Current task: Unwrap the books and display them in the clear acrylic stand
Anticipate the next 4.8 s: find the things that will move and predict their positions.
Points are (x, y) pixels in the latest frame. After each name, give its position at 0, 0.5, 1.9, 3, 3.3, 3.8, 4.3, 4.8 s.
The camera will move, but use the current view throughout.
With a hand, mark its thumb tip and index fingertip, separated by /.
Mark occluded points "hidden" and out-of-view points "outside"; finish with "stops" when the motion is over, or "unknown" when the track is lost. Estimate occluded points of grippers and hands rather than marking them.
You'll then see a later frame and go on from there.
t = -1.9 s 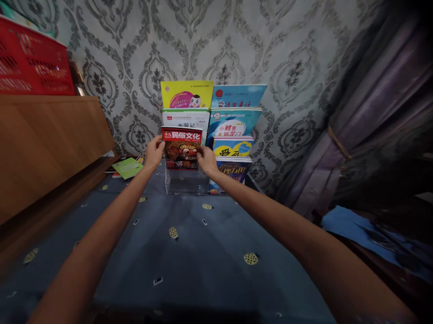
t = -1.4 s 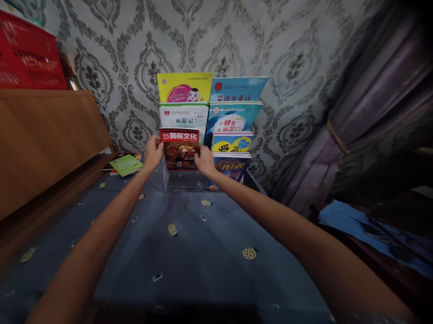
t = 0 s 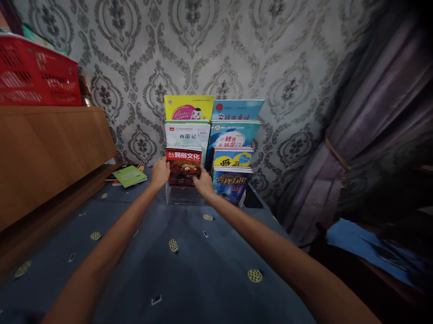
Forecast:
left hand: (166, 163)/(169, 163) (168, 162)/(169, 160) (167, 166)/(170, 162) (169, 157)/(171, 158) (169, 156)/(171, 158) (169, 155)/(171, 157) (167, 160)/(169, 158) (135, 185)/(137, 181)
right hand: (195, 177)/(196, 169) (196, 163)/(197, 153) (196, 173)/(194, 168) (201, 157)/(200, 159) (202, 157)/(200, 160) (201, 160)/(198, 165) (196, 165)/(195, 168) (190, 216)/(186, 218)

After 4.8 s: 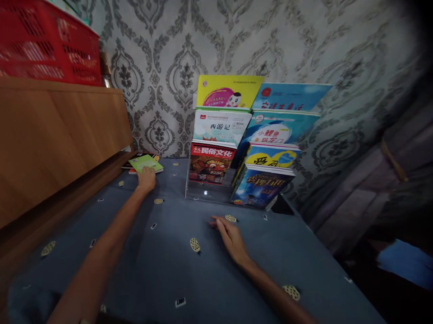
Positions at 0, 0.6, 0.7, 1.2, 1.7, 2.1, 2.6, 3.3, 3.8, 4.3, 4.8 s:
green-backed book with guitar boy cover: (146, 164) (147, 165) (148, 168) (151, 178) (154, 192) (152, 195) (152, 197) (163, 213) (185, 227) (219, 239) (227, 239)
left hand: (152, 176)/(154, 171) (148, 178)/(147, 172) (147, 180)/(148, 174) (145, 191)/(148, 186) (145, 208)/(149, 203) (147, 182)/(143, 181) (148, 185)/(143, 182) (156, 199)/(149, 198) (172, 215)/(158, 215) (192, 229)/(178, 230) (198, 229)/(194, 227)
right hand: (217, 218)/(208, 217) (217, 221)/(208, 219) (217, 221)/(207, 219) (216, 223)/(206, 220) (215, 224)/(206, 221) (215, 224)/(206, 221) (215, 225)/(208, 222) (218, 225)/(212, 219) (223, 220)/(217, 214) (231, 218)/(224, 209) (229, 223)/(225, 218)

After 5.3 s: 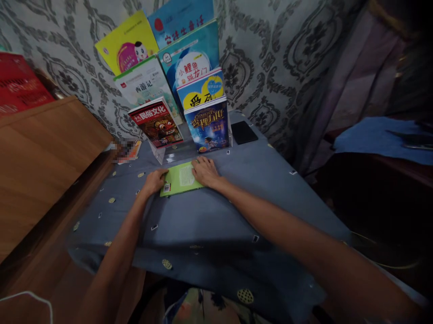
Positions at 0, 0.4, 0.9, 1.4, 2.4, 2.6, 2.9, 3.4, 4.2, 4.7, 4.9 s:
left hand: (163, 177)/(169, 172) (158, 193)/(167, 185) (163, 184)/(170, 180) (182, 173)/(189, 168) (199, 166)/(209, 163) (198, 168)/(210, 164) (201, 175)/(213, 175) (202, 188)/(214, 187) (178, 173)/(182, 170) (166, 188)/(168, 177) (163, 178)/(167, 175)
right hand: (193, 169)/(192, 167) (193, 169)/(193, 166) (196, 167)/(193, 164) (206, 155)/(200, 151) (204, 149)/(201, 150) (205, 150)/(200, 153) (205, 150)/(200, 154) (203, 152)/(199, 156) (203, 161)/(199, 160) (193, 167)/(197, 174) (183, 178)/(187, 184)

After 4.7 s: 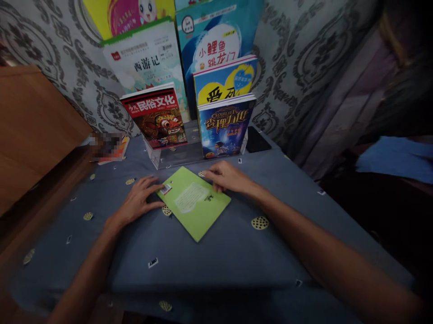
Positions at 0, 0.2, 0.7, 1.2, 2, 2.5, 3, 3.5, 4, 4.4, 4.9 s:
green-backed book with guitar boy cover: (193, 201) (192, 199) (180, 205) (179, 205) (179, 206) (179, 205) (179, 206) (180, 206) (215, 214) (215, 213) (229, 202)
left hand: (165, 202)/(166, 188) (160, 188)/(164, 183) (168, 176)/(173, 175) (198, 183)/(188, 181) (199, 182)/(192, 184) (200, 184)/(193, 187) (199, 188)/(191, 190) (167, 203)/(166, 196) (225, 259)/(225, 234) (237, 255)/(242, 233) (221, 203)/(220, 204)
right hand: (201, 177)/(205, 187) (191, 193)/(195, 201) (196, 187)/(194, 192) (208, 170)/(202, 167) (209, 170)/(201, 167) (209, 167)/(200, 162) (204, 174)/(199, 174) (201, 178)/(197, 179) (199, 179)/(191, 175) (198, 182)/(191, 182) (200, 177)/(205, 189)

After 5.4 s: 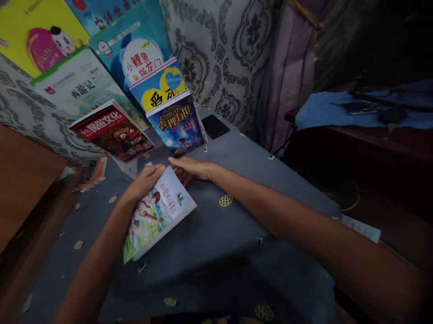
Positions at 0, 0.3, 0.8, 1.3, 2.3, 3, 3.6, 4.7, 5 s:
green-backed book with guitar boy cover: (158, 212) (164, 210) (164, 211) (162, 207) (165, 211) (166, 199) (175, 195) stops
left hand: (171, 167)/(164, 179) (171, 174)/(169, 181) (169, 183)/(176, 174) (190, 216)/(197, 202) (164, 186)/(162, 182) (155, 178)/(151, 183) (155, 183)/(158, 176) (170, 180)/(174, 172) (170, 180)/(174, 171)
right hand: (166, 157)/(168, 174) (174, 163)/(174, 169) (175, 165)/(174, 170) (175, 166)/(174, 169) (172, 168)/(172, 170) (173, 165)/(172, 166) (177, 169)/(172, 166) (175, 177)/(169, 173) (176, 178)/(169, 173)

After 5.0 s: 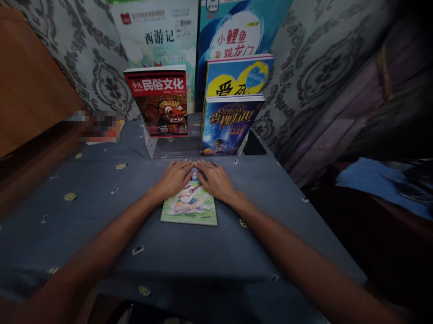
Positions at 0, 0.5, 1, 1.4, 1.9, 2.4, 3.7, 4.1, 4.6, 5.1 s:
green-backed book with guitar boy cover: (189, 193) (189, 192) (187, 191) (189, 191) (191, 190) (188, 187) (174, 165) (178, 164) (169, 170) (151, 169)
left hand: (192, 173)/(197, 166) (190, 173)/(195, 166) (182, 170)/(185, 162) (169, 163)/(169, 156) (168, 164)/(167, 158) unknown
right hand: (198, 174)/(192, 165) (195, 189)/(194, 176) (195, 198)/(195, 181) (191, 189)/(194, 175) (193, 189)/(195, 174) (196, 181)/(202, 164) (191, 168)/(192, 156) (193, 173)/(195, 161) (190, 177)/(187, 163) (181, 177)/(168, 158)

